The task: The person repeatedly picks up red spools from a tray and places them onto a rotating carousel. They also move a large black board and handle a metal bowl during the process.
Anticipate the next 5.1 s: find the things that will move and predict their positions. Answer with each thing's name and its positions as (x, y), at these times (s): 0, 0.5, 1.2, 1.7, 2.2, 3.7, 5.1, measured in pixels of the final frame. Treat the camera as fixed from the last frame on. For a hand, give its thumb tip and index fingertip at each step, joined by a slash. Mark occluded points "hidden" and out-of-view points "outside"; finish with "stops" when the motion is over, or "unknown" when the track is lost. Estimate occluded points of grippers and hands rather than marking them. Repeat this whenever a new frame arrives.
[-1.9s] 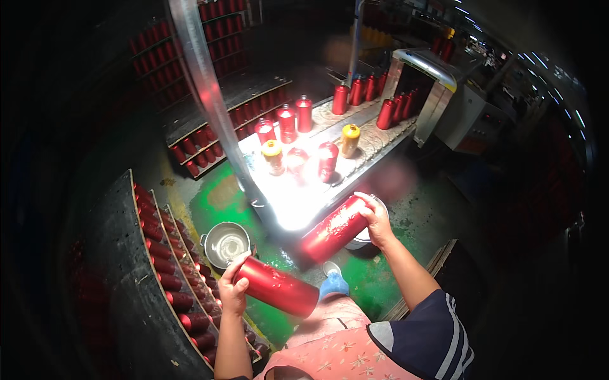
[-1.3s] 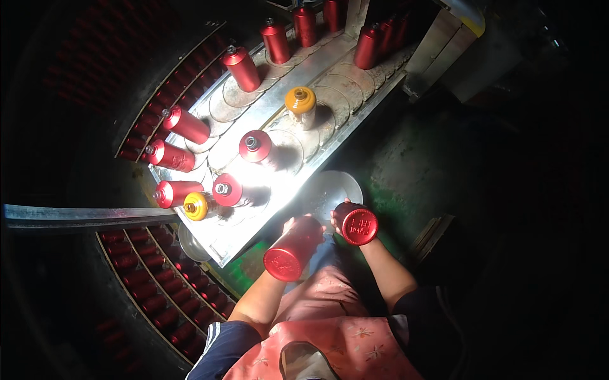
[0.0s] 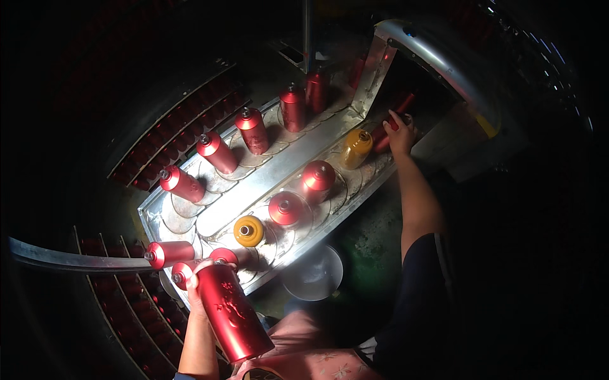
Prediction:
red metal bottle: (231, 312) (93, 262) (181, 277) (199, 279) hidden hidden hidden
red metal bottle: (392, 125) (409, 115) hidden hidden hidden hidden hidden
red metal bottle: hidden hidden hidden hidden hidden outside (253, 319)
red metal bottle: hidden hidden hidden hidden hidden (99, 348) (325, 307)
left hand: (188, 274)/(211, 257) (71, 269)/(60, 255) (197, 278)/(186, 267) (200, 302)/(192, 291) (164, 377)/(162, 373) outside/(109, 379) (264, 281)/(281, 287)
right hand: (384, 124)/(391, 111) (411, 129)/(413, 116) (341, 209)/(339, 196) (242, 274)/(236, 268) (159, 371)/(150, 372) (100, 345)/(91, 339) (326, 282)/(312, 281)

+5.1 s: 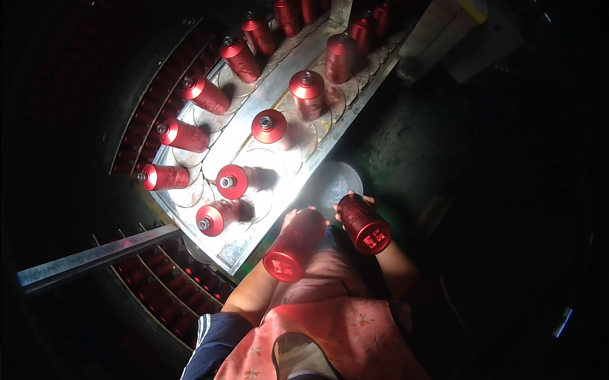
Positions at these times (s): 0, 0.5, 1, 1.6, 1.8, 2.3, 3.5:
red metal bottle: (294, 245) (295, 257) (189, 242) (198, 243) (198, 243) (198, 243) hidden
red metal bottle: (363, 224) (371, 226) (366, 213) (369, 206) (345, 211) (343, 209) (323, 88)
left hand: (296, 209)/(315, 210) (300, 217)/(318, 220) (235, 227)/(222, 211) (197, 225)/(172, 218) (202, 213)/(184, 210) (218, 218)/(192, 214) (281, 147)/(264, 130)
right hand: (358, 197)/(344, 199) (374, 196)/(361, 192) (382, 179)/(366, 174) (394, 185)/(387, 165) (363, 199)/(355, 175) (357, 207)/(350, 184) (317, 99)/(308, 84)

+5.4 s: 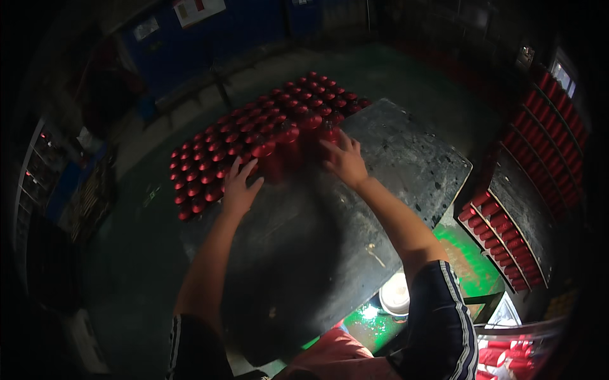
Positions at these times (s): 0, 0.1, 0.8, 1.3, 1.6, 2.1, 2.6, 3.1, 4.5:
red metal bottle: (268, 161) (271, 157) (307, 234) outside outside outside outside outside (512, 359)
red metal bottle: (329, 139) (329, 138) (389, 234) outside outside outside outside hidden (510, 363)
left hand: (263, 184)/(256, 164) (271, 167)/(264, 146) (291, 227)/(291, 209) outside/(427, 374) outside outside outside outside (503, 362)/(512, 356)
right hand: (332, 168)/(327, 146) (326, 155)/(321, 134) (400, 242)/(409, 221) outside outside outside outside unknown

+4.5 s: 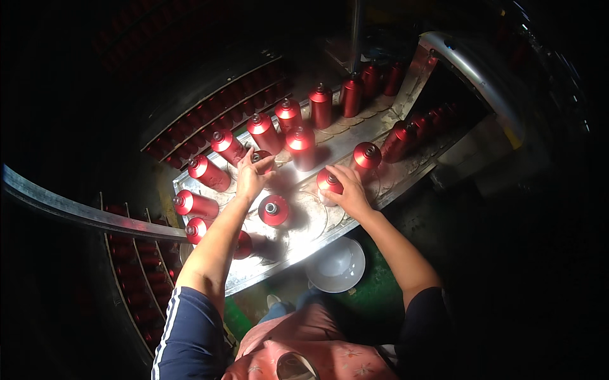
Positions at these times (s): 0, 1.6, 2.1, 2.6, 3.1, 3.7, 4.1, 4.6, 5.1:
red metal bottle: (88, 309) (88, 309) (86, 306) (91, 314) (124, 332) (267, 315) (289, 287) (292, 285) (163, 183)
red metal bottle: (87, 294) (87, 294) (83, 294) (86, 292) (149, 310) (331, 298) (353, 288) (363, 291) (407, 295)
left hand: (273, 176)/(272, 156) (123, 355)/(121, 351) (87, 304)/(81, 301) (93, 313)/(87, 312) (114, 332)/(111, 319) (266, 290)/(279, 296) (318, 290)/(319, 282) (311, 264)/(323, 269) (146, 166)/(147, 147)
right hand: (325, 192)/(330, 165) (116, 307)/(110, 306) (84, 297)/(79, 298) (88, 295)/(81, 292) (141, 317)/(144, 301) (345, 297)/(328, 288) (356, 276)/(337, 276) (371, 278)/(361, 270) (419, 286)/(415, 272)

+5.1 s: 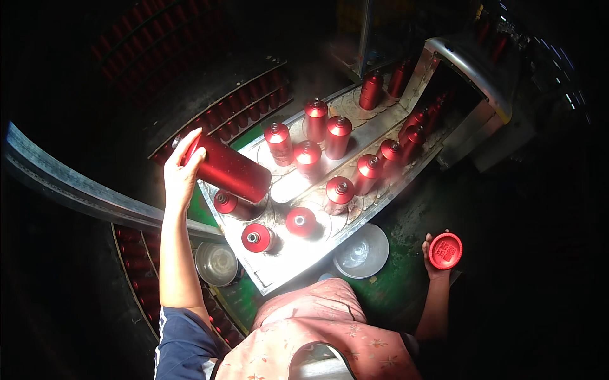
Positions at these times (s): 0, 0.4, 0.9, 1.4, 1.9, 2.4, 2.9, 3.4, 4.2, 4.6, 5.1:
red metal bottle: (337, 137) (337, 137) (337, 137) (327, 129) (327, 110) (293, 108) (283, 118) hidden hidden hidden hidden
red metal bottle: (226, 168) (229, 175) (240, 198) hidden hidden hidden hidden hidden hidden hidden hidden
red metal bottle: (444, 251) (414, 92) (308, 107) (328, 96) (328, 96) (328, 96) (328, 96) hidden hidden hidden hidden
left hand: (205, 151)/(201, 133) (227, 172)/(218, 157) (227, 205)/(223, 193) (236, 168)/(237, 156) (242, 140)/(243, 131) (231, 142)/(232, 135) (253, 129)/(254, 122) (286, 131)/(279, 121) (261, 122)/(258, 112) (323, 111)/(318, 98) (294, 115)/(286, 103)
right hand: (453, 241)/(447, 230) (440, 86)/(446, 70) (305, 116)/(294, 105) (321, 132)/(315, 116) (316, 110)/(317, 99) (281, 111)/(285, 99) (326, 91)/(330, 78) (296, 120)/(293, 108) (367, 145)/(365, 128) (376, 152)/(377, 143) (364, 156)/(368, 138)

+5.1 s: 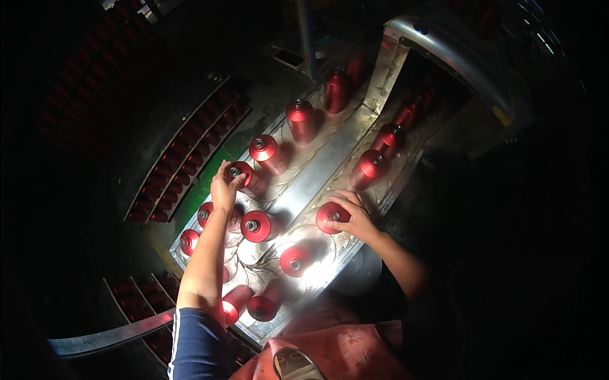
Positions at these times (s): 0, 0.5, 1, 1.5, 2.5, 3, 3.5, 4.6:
red metal bottle: (258, 226) (255, 225) (290, 206) (362, 180) hidden hidden hidden hidden
large black board: hidden hidden hidden hidden (187, 368) (187, 368) (187, 368) outside
left hand: (244, 176)/(232, 161) (260, 234)/(258, 216) (295, 211)/(290, 197) (364, 188)/(359, 168) outside/(258, 379) outside outside outside
right hand: (333, 217)/(334, 194) (360, 171)/(368, 155) (348, 189)/(350, 183) (373, 154)/(389, 141) (312, 319)/(309, 315) outside/(259, 378) (193, 369)/(194, 364) outside/(169, 378)

